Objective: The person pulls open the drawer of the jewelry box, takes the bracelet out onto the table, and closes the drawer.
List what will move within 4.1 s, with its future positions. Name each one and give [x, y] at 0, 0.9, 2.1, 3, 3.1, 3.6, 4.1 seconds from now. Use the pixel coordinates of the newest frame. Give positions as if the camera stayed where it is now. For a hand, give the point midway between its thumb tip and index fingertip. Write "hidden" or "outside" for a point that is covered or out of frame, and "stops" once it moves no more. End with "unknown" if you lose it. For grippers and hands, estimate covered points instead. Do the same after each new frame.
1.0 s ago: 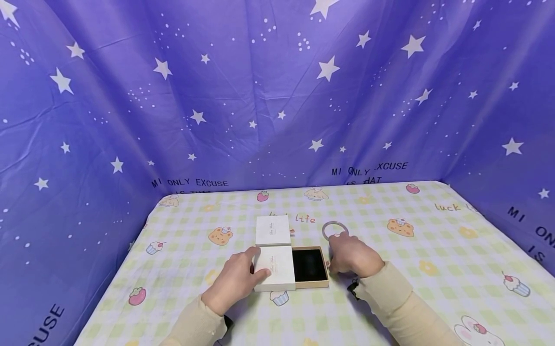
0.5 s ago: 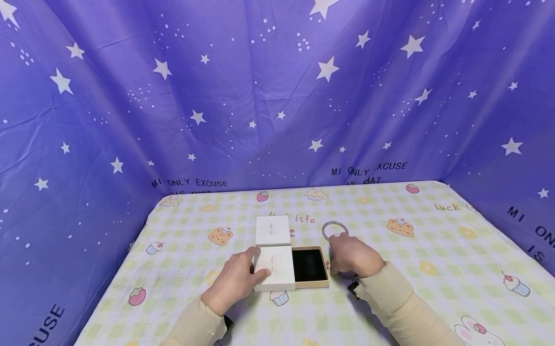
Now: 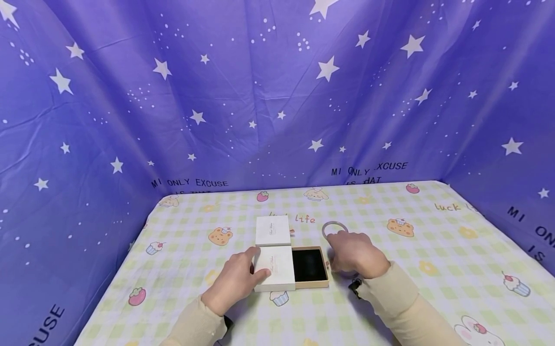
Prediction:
right hand: [340, 261] [337, 266] [336, 268] [331, 266] [330, 266] [327, 264] [326, 262]

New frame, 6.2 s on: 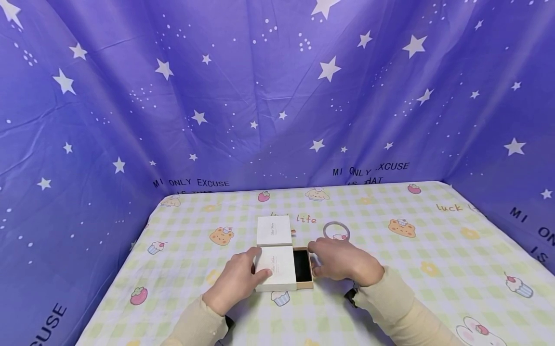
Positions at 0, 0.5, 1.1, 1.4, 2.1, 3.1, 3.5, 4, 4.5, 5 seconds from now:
right hand: [320, 264] [320, 265] [320, 268] [319, 269] [316, 270] [311, 271] [309, 273] [308, 274] [309, 277] [312, 279]

